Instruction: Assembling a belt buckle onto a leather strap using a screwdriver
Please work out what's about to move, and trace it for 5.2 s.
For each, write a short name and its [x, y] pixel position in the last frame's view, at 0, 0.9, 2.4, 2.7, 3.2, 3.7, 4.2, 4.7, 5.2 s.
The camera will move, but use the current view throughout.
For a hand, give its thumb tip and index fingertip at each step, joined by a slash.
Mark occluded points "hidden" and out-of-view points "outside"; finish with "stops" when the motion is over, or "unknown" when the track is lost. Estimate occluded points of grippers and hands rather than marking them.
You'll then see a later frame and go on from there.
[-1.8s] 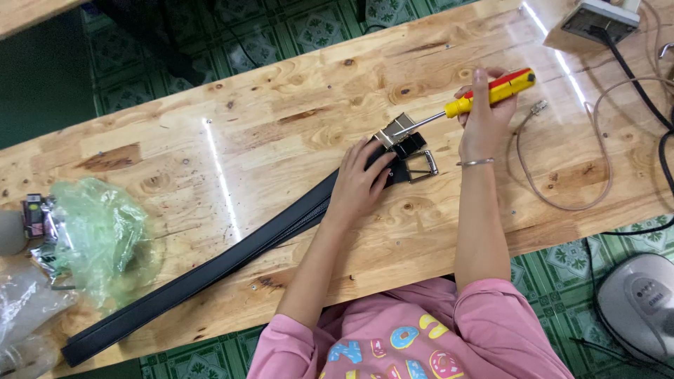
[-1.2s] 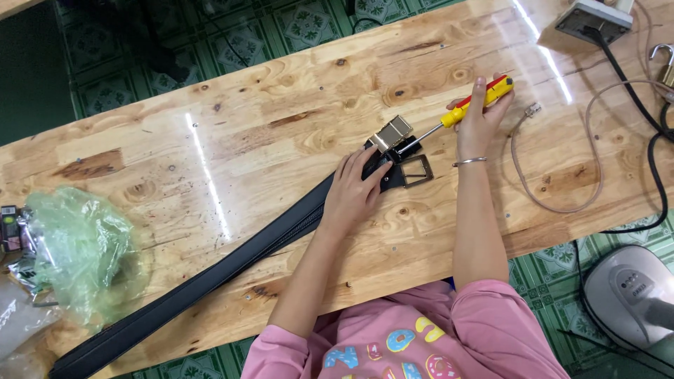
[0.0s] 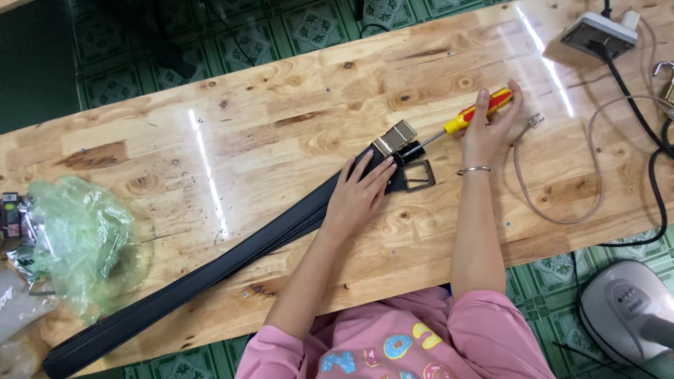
right hand: [489, 86]/[512, 77] [485, 104]/[527, 92] [487, 103]/[525, 92] [483, 101]/[515, 93] [486, 99]/[505, 92] [484, 102]/[501, 95] [484, 101]/[495, 97] [481, 102]/[490, 98] [489, 101]/[498, 96]

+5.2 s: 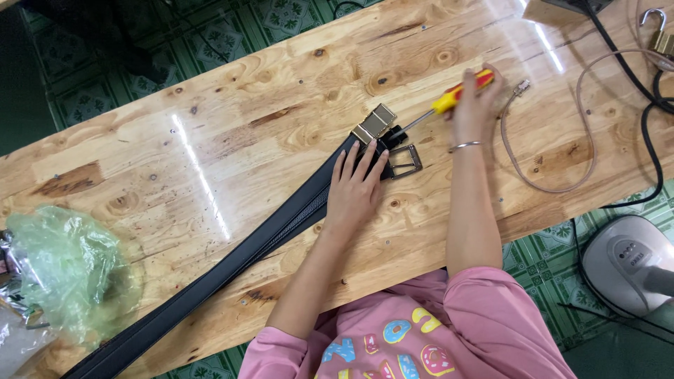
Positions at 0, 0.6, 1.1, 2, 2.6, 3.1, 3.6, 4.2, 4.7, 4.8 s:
yellow and red screwdriver: [443, 103] [457, 101] [454, 99] [444, 89] [433, 94] [434, 94] [437, 93] [427, 105] stops
left hand: [378, 178]/[386, 152] [392, 172]/[383, 144] [394, 167]/[385, 141] [386, 181]/[387, 152] [386, 181]/[387, 152] [386, 181]/[386, 152] [386, 181]/[386, 152] [355, 162]/[350, 138] [349, 154]/[348, 134] [345, 156]/[350, 132]
right hand: [470, 73]/[480, 67] [480, 69]/[483, 63] [479, 64]/[488, 59] [466, 71]/[509, 51] [450, 75]/[484, 54] [455, 77]/[487, 56] [460, 78]/[493, 57] [453, 81]/[484, 61] [453, 85]/[497, 68] [444, 87]/[503, 74]

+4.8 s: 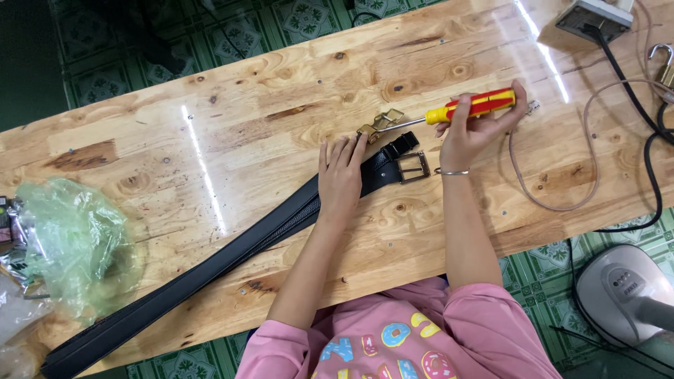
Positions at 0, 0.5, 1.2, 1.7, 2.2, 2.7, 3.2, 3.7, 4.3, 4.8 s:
yellow and red screwdriver: [444, 114] [437, 140] [432, 164] [423, 173] [425, 172] [424, 172] [424, 174] [480, 133] [459, 99] [471, 110]
left hand: [355, 156]/[364, 132] [355, 160]/[366, 136] [360, 162]/[368, 138] [375, 147]/[358, 128] [373, 147]/[358, 129] [377, 144]/[362, 126] [377, 144]/[363, 128] [377, 146]/[374, 130] [395, 160]/[387, 139] [393, 161]/[378, 147]
right hand: [459, 96]/[516, 88] [440, 134]/[474, 113] [440, 180]/[455, 167] [424, 191]/[431, 172] [426, 188]/[431, 169] [425, 186]/[430, 172] [420, 187]/[427, 172] [466, 149]/[481, 135] [452, 126]/[464, 105] [503, 116]/[511, 106]

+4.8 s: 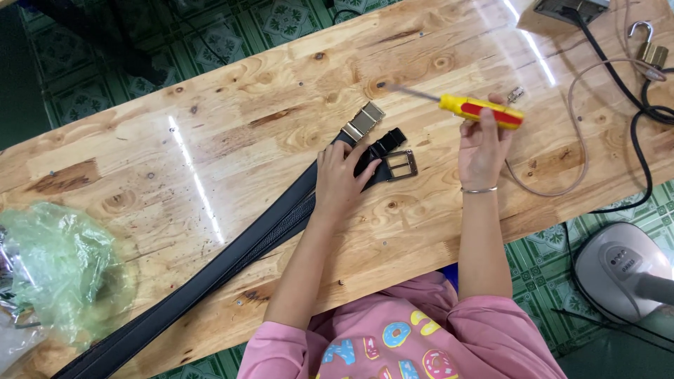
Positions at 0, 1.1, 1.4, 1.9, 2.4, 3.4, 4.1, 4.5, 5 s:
yellow and red screwdriver: [455, 103] [447, 125] [446, 131] [433, 109] [429, 108] [427, 109] [432, 108] stops
textured black leather strap: [277, 230] [277, 230] [277, 230] [277, 230] [277, 230] [277, 230] [277, 230] [262, 241] [272, 231]
left hand: [380, 161]/[365, 147] [378, 161]/[368, 144] [378, 161]/[367, 146] [375, 162]/[365, 146] [380, 159]/[367, 141] [379, 159]/[368, 140] [381, 156]/[380, 138] [380, 161]/[373, 147] [379, 162]/[365, 162]
right hand: [488, 108]/[495, 96] [485, 109]/[480, 101] [470, 104]/[491, 103] [453, 82]/[470, 69] [462, 69]/[466, 68] [459, 70]/[464, 70] [459, 75]/[469, 69] [459, 78]/[473, 69] [467, 77]/[476, 70]

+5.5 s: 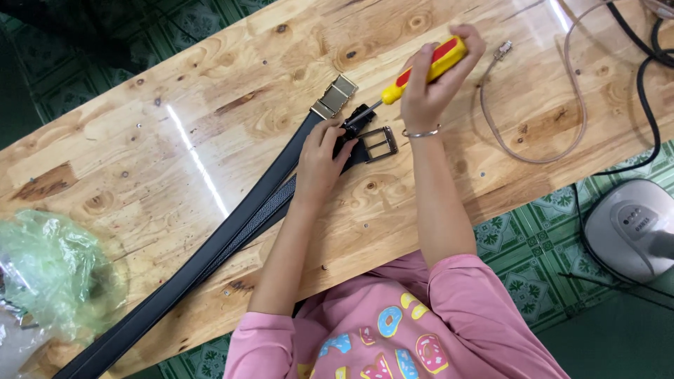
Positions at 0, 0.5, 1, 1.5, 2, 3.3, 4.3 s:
yellow and red screwdriver: [398, 89] [365, 125] [368, 106] [370, 109] [402, 90] [367, 110] [319, 132]
black clamp buckle: [358, 120] [343, 130] [342, 128] [330, 129] [354, 102] [330, 79] [330, 79]
textured black leather strap: [256, 219] [255, 222] [253, 222] [253, 222] [253, 222] [240, 226] [240, 226]
black belt with pin buckle: [275, 219] [275, 219] [275, 219] [275, 219] [275, 219] [264, 216] [252, 226]
left hand: [352, 140]/[342, 133] [347, 141]/[333, 153] [348, 138]/[332, 128] [347, 140]/[337, 125] [344, 139]/[328, 115] [362, 158]/[336, 145] [348, 166]/[331, 147]
right hand: [429, 46]/[447, 35] [346, 108]/[353, 109] [351, 94]/[378, 74] [360, 90]/[383, 78] [399, 70]/[428, 69] [358, 93]/[385, 63] [323, 122]/[302, 96]

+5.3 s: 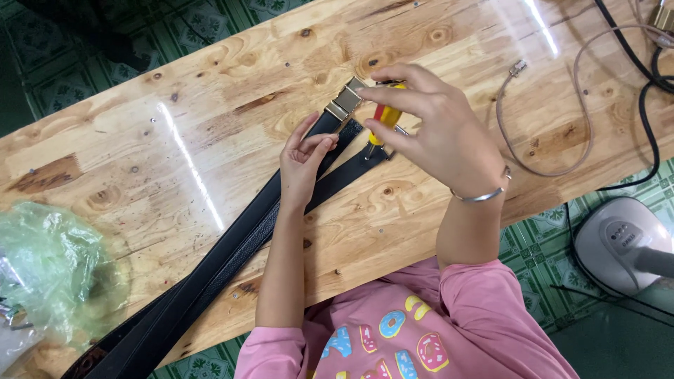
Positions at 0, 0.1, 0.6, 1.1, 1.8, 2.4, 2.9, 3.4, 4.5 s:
yellow and red screwdriver: [383, 121] [381, 124] [374, 150] [373, 133] [373, 128] [365, 132] [363, 125] [374, 126] [378, 130]
black belt with pin buckle: [315, 196] [315, 196] [315, 196] [315, 196] [315, 196] [315, 196] [315, 196] [315, 196] [289, 214]
left hand: [328, 140]/[317, 114] [328, 140]/[318, 116] [332, 144]/[308, 118] [336, 145]/[299, 108] [325, 143]/[293, 108] [326, 142]/[290, 110] [334, 147]/[290, 106] [351, 156]/[344, 144] [374, 165]/[358, 147]
right hand: [365, 122]/[360, 95] [371, 111]/[355, 89] [377, 162]/[347, 145] [366, 139]/[346, 114] [373, 130]/[349, 107] [365, 140]/[349, 113] [354, 138]/[338, 109] [365, 133]/[351, 99] [359, 147]/[353, 114]

